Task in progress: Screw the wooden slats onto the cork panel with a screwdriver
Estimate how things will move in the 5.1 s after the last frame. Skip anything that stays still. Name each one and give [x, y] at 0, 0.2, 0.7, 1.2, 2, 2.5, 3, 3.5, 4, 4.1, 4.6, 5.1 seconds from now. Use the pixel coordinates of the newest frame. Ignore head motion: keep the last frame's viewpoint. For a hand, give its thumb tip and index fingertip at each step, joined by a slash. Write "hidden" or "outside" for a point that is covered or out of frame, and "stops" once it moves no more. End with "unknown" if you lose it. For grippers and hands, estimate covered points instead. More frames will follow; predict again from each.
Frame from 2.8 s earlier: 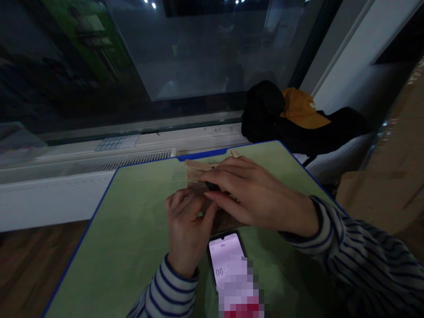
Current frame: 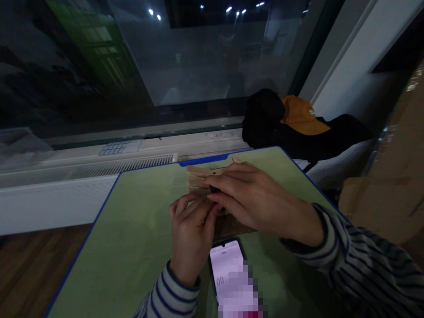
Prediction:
small black-handled screwdriver: [215, 190] [216, 190] [213, 196] [217, 191] [219, 189] [216, 194] [218, 192] [218, 193] [214, 197] [214, 197] [224, 202] [226, 204]
left hand: [216, 206]/[220, 206] [216, 207]/[221, 204] [216, 208]/[216, 213] [217, 208]/[219, 208] [218, 207]/[221, 202] [217, 208]/[220, 206] [218, 208]/[218, 210] [218, 208]/[221, 208] [214, 209]/[214, 215] [216, 208]/[218, 210] [195, 219]/[193, 207] [203, 221]/[199, 206]
right hand: [214, 198]/[203, 185] [215, 197]/[208, 181] [212, 205]/[202, 192] [210, 199]/[210, 185] [215, 198]/[208, 186] [214, 203]/[201, 194] [214, 202]/[207, 190] [216, 202]/[206, 190] [213, 207]/[198, 191] [214, 205]/[199, 192] [226, 211]/[214, 199] unknown

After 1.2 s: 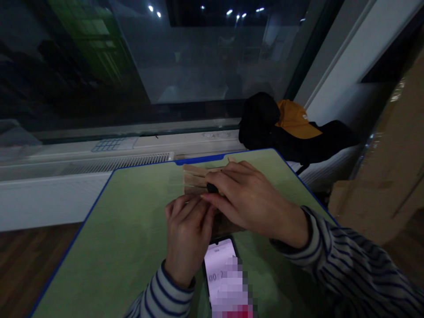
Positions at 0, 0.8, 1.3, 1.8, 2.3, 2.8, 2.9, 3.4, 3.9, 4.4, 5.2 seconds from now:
small black-handled screwdriver: [212, 189] [215, 187] [211, 192] [213, 190] [213, 191] [209, 195] [210, 195] [219, 199] stops
left hand: [211, 206]/[214, 206] [213, 205]/[216, 201] [211, 206]/[215, 204] [213, 206]/[213, 208] [212, 206]/[216, 206] [209, 207]/[209, 213] [210, 206]/[213, 208] [190, 217]/[188, 204] [198, 219]/[194, 204] [199, 219]/[195, 205] [199, 216]/[196, 205]
right hand: [206, 197]/[205, 183] [210, 195]/[204, 184] [209, 200]/[197, 192] [209, 199]/[203, 188] [211, 200]/[202, 188] [208, 205]/[194, 188] [209, 202]/[195, 190] [221, 209]/[209, 196] unknown

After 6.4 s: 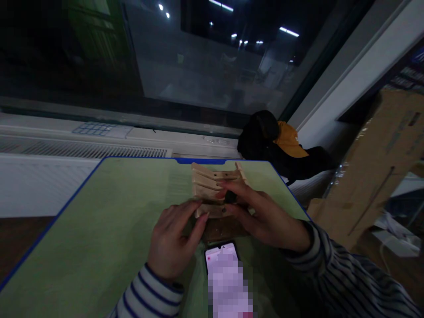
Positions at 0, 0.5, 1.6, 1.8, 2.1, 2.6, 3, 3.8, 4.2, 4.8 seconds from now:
small black-handled screwdriver: [229, 199] [236, 197] [235, 198] [231, 201] [225, 203] [230, 195] [226, 195] [221, 199] [225, 198] [231, 193]
right hand: [229, 208]/[216, 185] [234, 204]/[231, 184] [230, 203]/[228, 188] [227, 205]/[222, 189] [227, 209]/[209, 191] [228, 202]/[220, 182] [226, 202]/[209, 182] [223, 208]/[209, 189] [223, 206]/[218, 183] [230, 200]/[221, 180]

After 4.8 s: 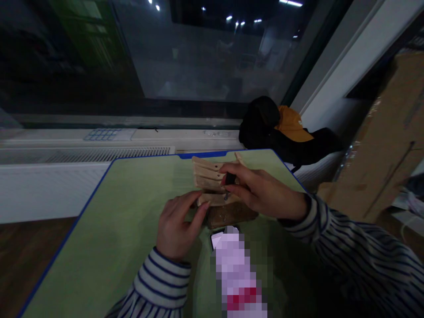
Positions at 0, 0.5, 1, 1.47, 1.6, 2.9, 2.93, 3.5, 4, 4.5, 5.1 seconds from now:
right hand: [229, 188]/[219, 170] [228, 192]/[212, 173] [229, 189]/[223, 170] [225, 188]/[208, 167] [226, 188]/[212, 170] [228, 189]/[218, 167] [227, 189]/[216, 167] [233, 183]/[226, 166] [230, 184]/[220, 166] [226, 189]/[215, 167] [230, 186]/[222, 170]

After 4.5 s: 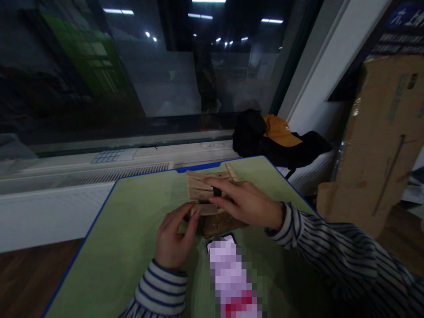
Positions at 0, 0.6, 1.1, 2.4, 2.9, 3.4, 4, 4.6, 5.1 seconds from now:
left hand: [196, 216]/[194, 205] [197, 216]/[195, 205] [196, 216]/[195, 205] [220, 200]/[220, 201] [219, 202]/[223, 202] [224, 202]/[226, 201] [224, 202]/[224, 200] [225, 203]/[226, 200] [222, 203]/[229, 202]
right hand: [215, 199]/[204, 180] [218, 195]/[210, 182] [221, 195]/[205, 183] [219, 195]/[205, 191] [219, 194]/[208, 187] [221, 194]/[206, 187] [218, 194]/[206, 186] [220, 191]/[215, 189] [221, 193]/[214, 191]

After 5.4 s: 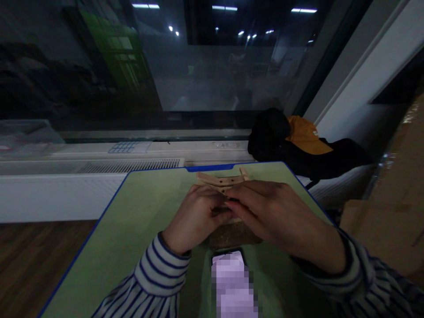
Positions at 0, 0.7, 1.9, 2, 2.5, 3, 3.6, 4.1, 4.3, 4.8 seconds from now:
small black-handled screwdriver: [231, 200] [231, 200] [234, 202] [235, 200] [232, 206] [229, 204] [232, 203] [237, 206] [226, 208] [236, 207]
left hand: [235, 214]/[235, 208] [232, 214]/[234, 207] [234, 215]/[239, 215] [235, 215]/[240, 212] [237, 215]/[238, 215] [203, 223]/[203, 216] [204, 231]/[206, 230] [208, 227]/[208, 230] [210, 224]/[207, 228] [208, 230]/[203, 228]
right hand: [234, 205]/[224, 196] [232, 205]/[227, 199] [236, 207]/[228, 197] [236, 207]/[229, 197] [233, 211]/[222, 202] [232, 210]/[220, 200] [236, 208]/[225, 202] [233, 211]/[226, 205] [231, 214]/[214, 204] [239, 214]/[224, 202]

